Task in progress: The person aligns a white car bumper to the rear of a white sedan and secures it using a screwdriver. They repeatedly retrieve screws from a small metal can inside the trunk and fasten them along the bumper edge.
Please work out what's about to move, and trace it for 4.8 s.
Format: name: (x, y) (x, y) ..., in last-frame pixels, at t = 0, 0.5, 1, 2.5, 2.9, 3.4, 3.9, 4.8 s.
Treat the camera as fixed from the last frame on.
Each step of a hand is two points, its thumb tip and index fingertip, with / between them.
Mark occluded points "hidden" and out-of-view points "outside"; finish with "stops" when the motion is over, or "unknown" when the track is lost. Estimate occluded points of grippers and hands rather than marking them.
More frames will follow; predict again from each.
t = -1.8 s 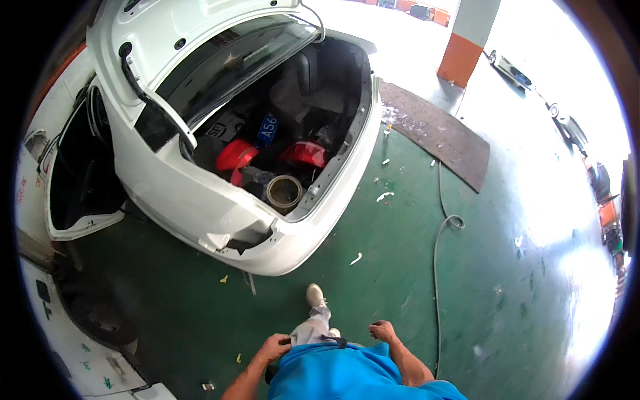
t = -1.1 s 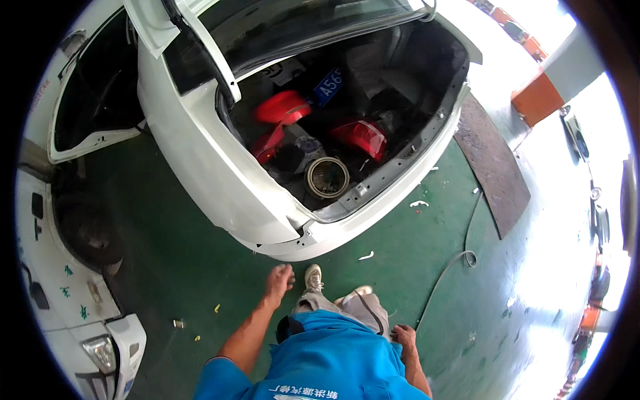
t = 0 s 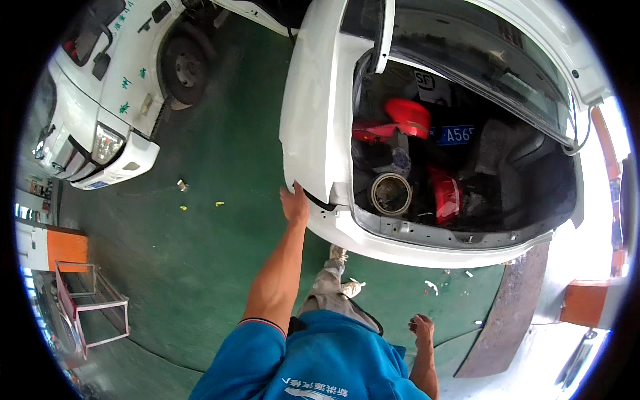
left hand: (298, 181)/(282, 186) (314, 187)/(286, 183) (317, 191)/(287, 185) (316, 194)/(287, 185) (310, 193)/(286, 187) (311, 192)/(301, 180) (322, 194)/(319, 189) (324, 194)/(320, 185)
right hand: (416, 315)/(414, 315) (414, 327)/(412, 327) (420, 310)/(418, 310) (407, 306)/(406, 306) (404, 311)/(402, 311) (400, 319)/(399, 318) (397, 328)/(396, 328) (410, 235)/(421, 230)

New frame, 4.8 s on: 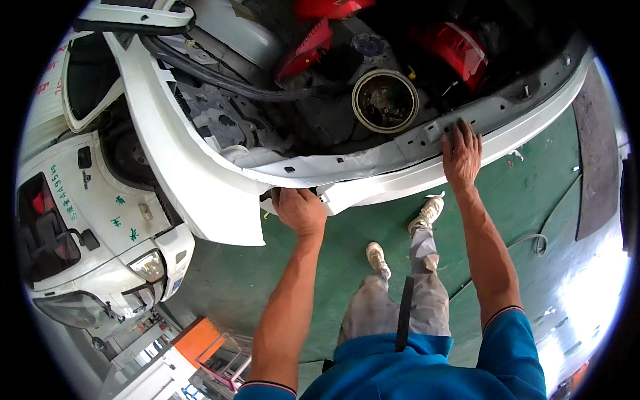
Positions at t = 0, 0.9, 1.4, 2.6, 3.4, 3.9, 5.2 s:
left hand: (299, 179)/(289, 171) (305, 180)/(298, 175) (304, 178)/(300, 180) (298, 177)/(296, 173) (299, 180)/(296, 175) (299, 181)/(294, 174) (294, 199)/(288, 191)

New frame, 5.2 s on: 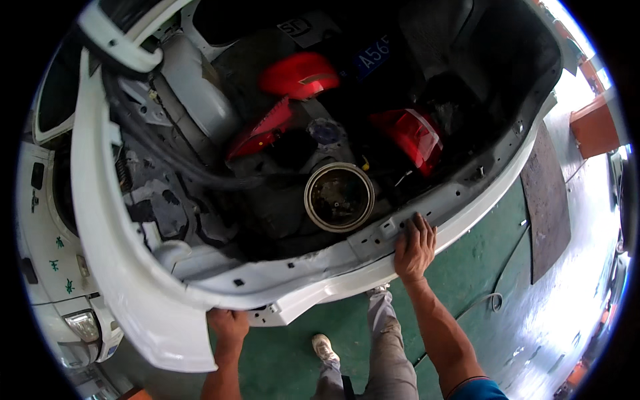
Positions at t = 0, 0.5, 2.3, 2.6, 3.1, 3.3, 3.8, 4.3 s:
left hand: (240, 300)/(233, 290) (241, 320)/(233, 309) (379, 268)/(363, 239) (348, 210)/(344, 209) (329, 205)/(326, 210) (327, 200)/(328, 203) (358, 201)/(357, 203) (360, 205)/(358, 203)
right hand: (402, 236)/(411, 221) (351, 209)/(340, 200) (436, 200)/(441, 185) stops

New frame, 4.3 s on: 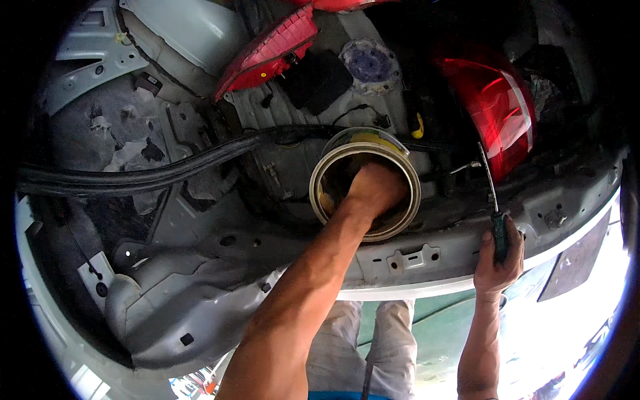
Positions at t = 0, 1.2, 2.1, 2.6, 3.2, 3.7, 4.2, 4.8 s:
green-handled screwdriver: (496, 208) (460, 355) outside outside outside outside outside outside
small metal screw: hidden (274, 359) (219, 382) (259, 338) (225, 308) (233, 300) hidden hidden
left hand: (396, 180)/(395, 174) (271, 363)/(276, 354) (212, 378)/(211, 374) (248, 336)/(253, 328) (230, 309)/(223, 302) (236, 302)/(230, 295) (237, 305)/(232, 302) (243, 306)/(237, 301)
right hand: (491, 233)/(509, 218) (451, 367)/(462, 347) outside outside outside outside outside outside

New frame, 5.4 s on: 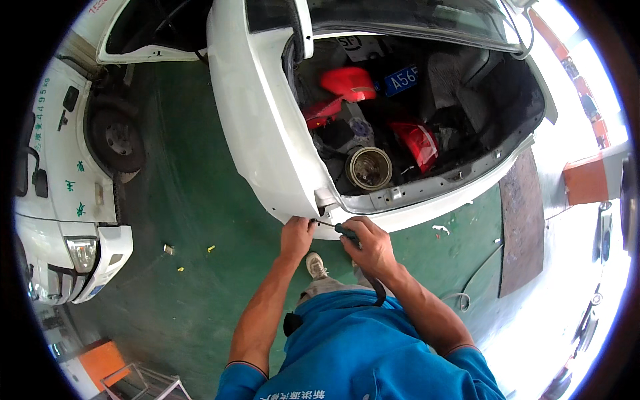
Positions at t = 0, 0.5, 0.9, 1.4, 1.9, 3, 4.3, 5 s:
green-handled screwdriver: (338, 228) (326, 225) stops
right hand: (346, 239)/(348, 226) (332, 236)/(331, 219) (327, 229)/(330, 207) (327, 229)/(330, 205) (323, 224)/(327, 202) (322, 226)/(330, 205) (323, 226)/(331, 206) (328, 232)/(342, 221)

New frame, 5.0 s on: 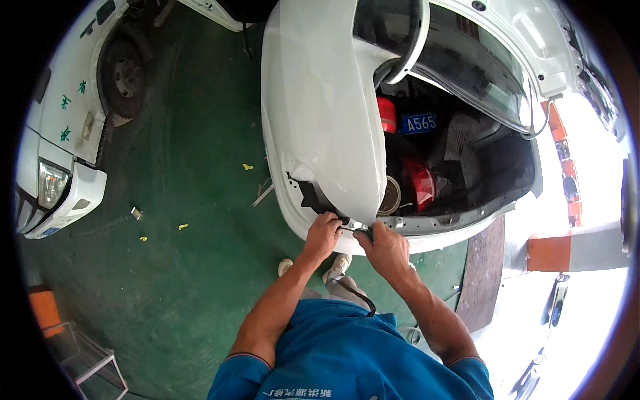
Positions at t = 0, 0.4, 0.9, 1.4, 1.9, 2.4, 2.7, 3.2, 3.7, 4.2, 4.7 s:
green-handled screwdriver: (359, 231) (359, 236) (352, 238) (349, 244) (349, 247) (352, 246) (348, 238) (346, 243) (345, 244) (345, 240) (352, 242)
right hand: (362, 240)/(375, 233) (364, 251)/(368, 239) (356, 252)/(358, 242) (346, 254)/(350, 248) (347, 250)/(352, 249) (347, 252)/(352, 248) (343, 251)/(350, 240) (343, 258)/(349, 243) (342, 256)/(349, 247) (342, 258)/(350, 242) (351, 247)/(356, 248)

